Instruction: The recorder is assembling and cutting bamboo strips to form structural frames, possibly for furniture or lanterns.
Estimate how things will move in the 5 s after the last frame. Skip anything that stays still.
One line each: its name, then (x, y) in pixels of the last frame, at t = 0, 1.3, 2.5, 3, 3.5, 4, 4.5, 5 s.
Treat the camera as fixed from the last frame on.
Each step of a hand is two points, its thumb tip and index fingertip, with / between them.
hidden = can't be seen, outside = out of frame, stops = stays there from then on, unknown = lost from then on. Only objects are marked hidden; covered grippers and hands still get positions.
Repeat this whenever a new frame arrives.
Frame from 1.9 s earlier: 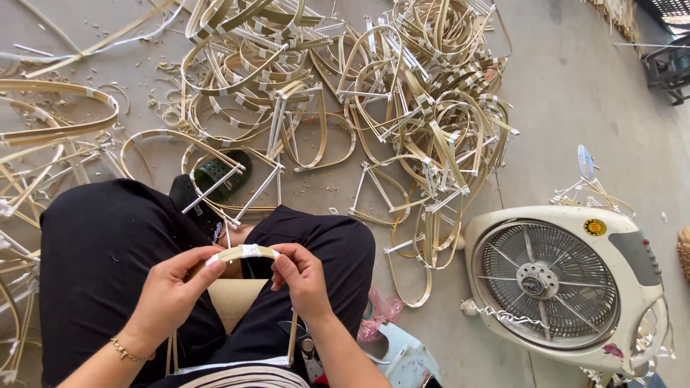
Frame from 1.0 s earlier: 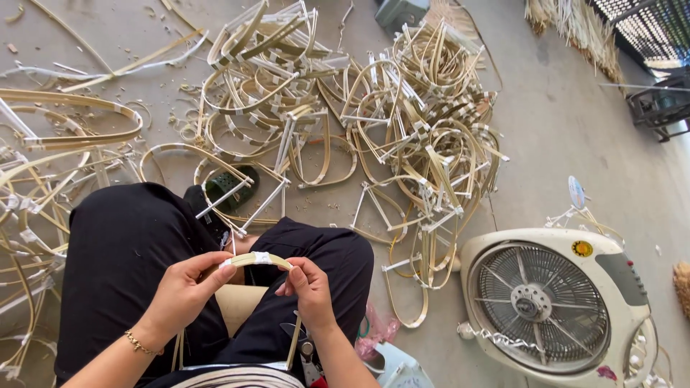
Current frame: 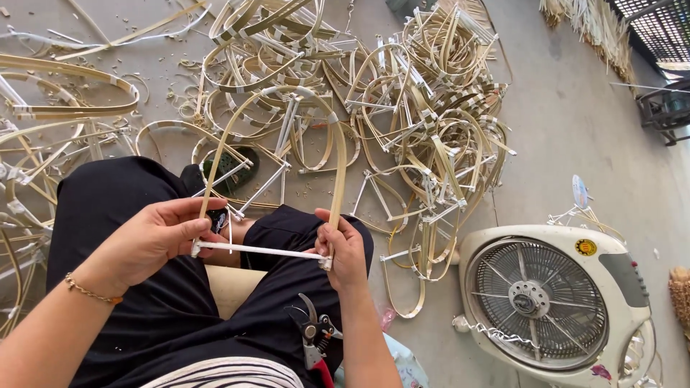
U-shaped bamboo frame with white crossbar: (192, 155) (206, 170) (224, 184) (243, 183) (221, 144) (269, 208) (272, 227) (236, 251)
red-handled pruning shears: (316, 336) (316, 336) (316, 336) (316, 336) (316, 336) (316, 336) (325, 320) (332, 308)
left hand: (203, 220)/(225, 206) (184, 232)/(169, 201) unknown
right hand: (326, 226)/(318, 212) (220, 222)/(204, 207) (224, 209)/(225, 205) (278, 192)/(273, 185) (371, 208)/(362, 184) (338, 227)/(326, 228) (299, 285)/(304, 265) (334, 312)/(338, 293)

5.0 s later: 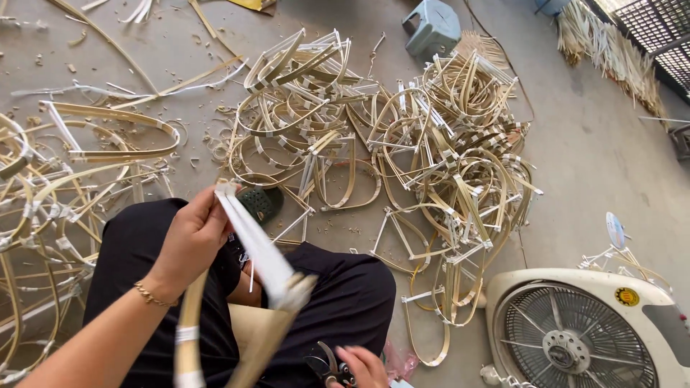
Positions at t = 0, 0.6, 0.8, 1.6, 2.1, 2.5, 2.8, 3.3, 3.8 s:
U-shaped bamboo frame with white crossbar: (239, 302) (254, 335) (286, 350) (308, 353) (235, 283) (234, 333) (247, 335) (276, 340) (301, 353)
red-handled pruning shears: (334, 372) (364, 361) (341, 348) (339, 335) (356, 273) (311, 253) (339, 302) (350, 323) (348, 340)
left hand: (230, 205)/(243, 196) (299, 299)/(314, 287) (313, 309)/(325, 302) (315, 304)/(323, 299) (240, 214)/(243, 184) (273, 292)/(295, 258) (283, 283)/(286, 289) (299, 297)/(292, 308) (317, 306)/(304, 318)
right hand: (337, 372)/(342, 351) outside/(358, 380) outside/(338, 354) (336, 364)/(338, 331) (324, 308)/(331, 279) (282, 297)/(284, 267) (332, 351)/(335, 303) (340, 377)/(341, 318) (345, 387)/(349, 326)

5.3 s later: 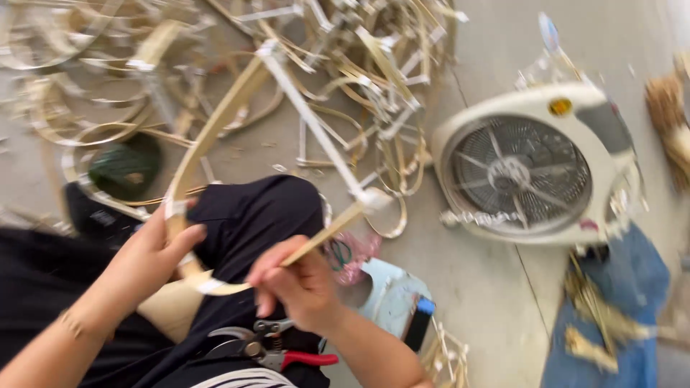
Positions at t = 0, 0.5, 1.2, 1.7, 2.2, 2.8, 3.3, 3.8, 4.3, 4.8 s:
U-shaped bamboo frame with white crossbar: (264, 178) (155, 181) (245, 232) (194, 221) (224, 232) (197, 237) (227, 251) (223, 240) (212, 236) (212, 234)
small dark gray sanding pad: hidden (338, 244) (345, 204) (210, 246) (199, 247) (217, 226) (215, 211) (234, 180) (180, 248) (189, 242)
left hand: (198, 227)/(190, 197) (177, 247)/(189, 230) (200, 275)/(212, 241) (179, 287)/(195, 258) (183, 299)/(201, 265) (172, 304)/(192, 276) (170, 313)/(188, 277) (179, 313)/(201, 281) (174, 295)/(188, 259) (177, 297)/(186, 259)
right hand: (272, 275)/(266, 270) (328, 253)/(331, 243) (348, 205)/(354, 197) (190, 261)/(211, 217) (187, 251)/(188, 241) (186, 244)/(185, 220) (201, 204)/(213, 207) (213, 190)/(219, 187) (177, 256)/(182, 241) (170, 254)/(180, 230)

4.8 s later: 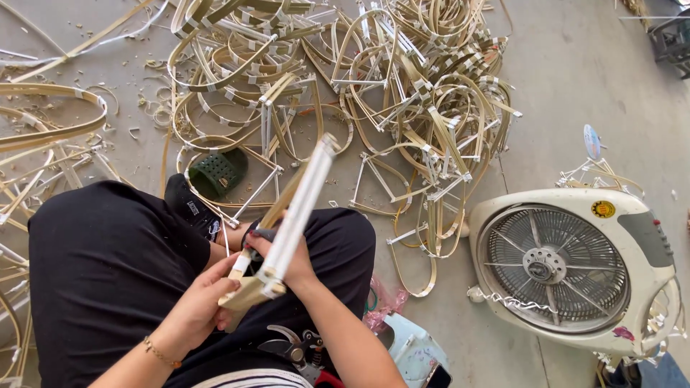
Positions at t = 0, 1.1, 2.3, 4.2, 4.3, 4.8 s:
U-shaped bamboo frame with white crossbar: (275, 237) (246, 301) (271, 222) hidden hidden hidden
U-shaped bamboo frame with white crossbar: (227, 179) (227, 179) (227, 179) (229, 182) (209, 165) (241, 268)
small dark gray sanding pad: (260, 237) (258, 236) (263, 257) hidden hidden hidden
left hand: (236, 282)/(246, 254) (237, 275)/(250, 257) (240, 279)/(252, 254) (246, 213)/(240, 209) (238, 172)/(226, 170) (154, 178)/(187, 196)
right hand: (245, 243)/(255, 227) (240, 242)/(261, 226) (242, 251)/(246, 234) (393, 266)/(396, 264) (402, 257)/(406, 251) (319, 248)/(309, 229)

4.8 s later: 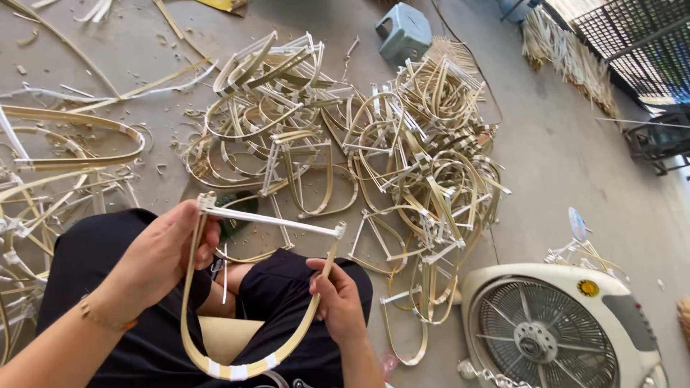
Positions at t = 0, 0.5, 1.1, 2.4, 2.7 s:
U-shaped bamboo frame with white crossbar: (257, 289) (247, 305) (254, 308) (281, 289) (288, 312)
left hand: (191, 205)/(213, 224) (194, 241)/(185, 205) (203, 237)/(213, 212) (192, 322)/(195, 285) (133, 304)/(169, 294)
right hand: (322, 279)/(312, 262) (310, 313)/(305, 286) (289, 356)/(300, 318) (339, 283)/(339, 263) (333, 285)/(335, 263)

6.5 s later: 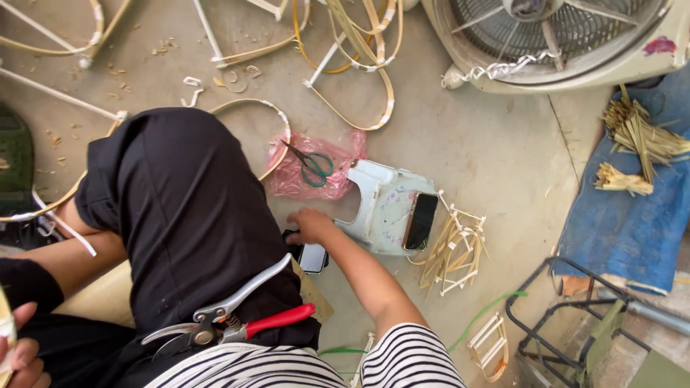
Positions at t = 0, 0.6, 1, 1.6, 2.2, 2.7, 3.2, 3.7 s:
U-shaped bamboo frame with white crossbar: (5, 334) outside outside outside outside outside (81, 307) (47, 265)
small dark gray sanding pad: hidden hidden hidden hidden (250, 183) (184, 187) (34, 350) hidden
left hand: outside/(26, 312) outside/(11, 322) outside/(28, 314) (12, 366)/(43, 319) (2, 334)/(27, 288) (43, 332)/(56, 311) outside/(77, 343) (69, 355)/(81, 318)
right hand: (292, 236)/(290, 218) (276, 145)/(274, 136) (216, 237)/(208, 225) (308, 191)/(305, 185) (248, 181)/(258, 167) (168, 189)/(144, 127) outside/(14, 306) outside/(7, 265)

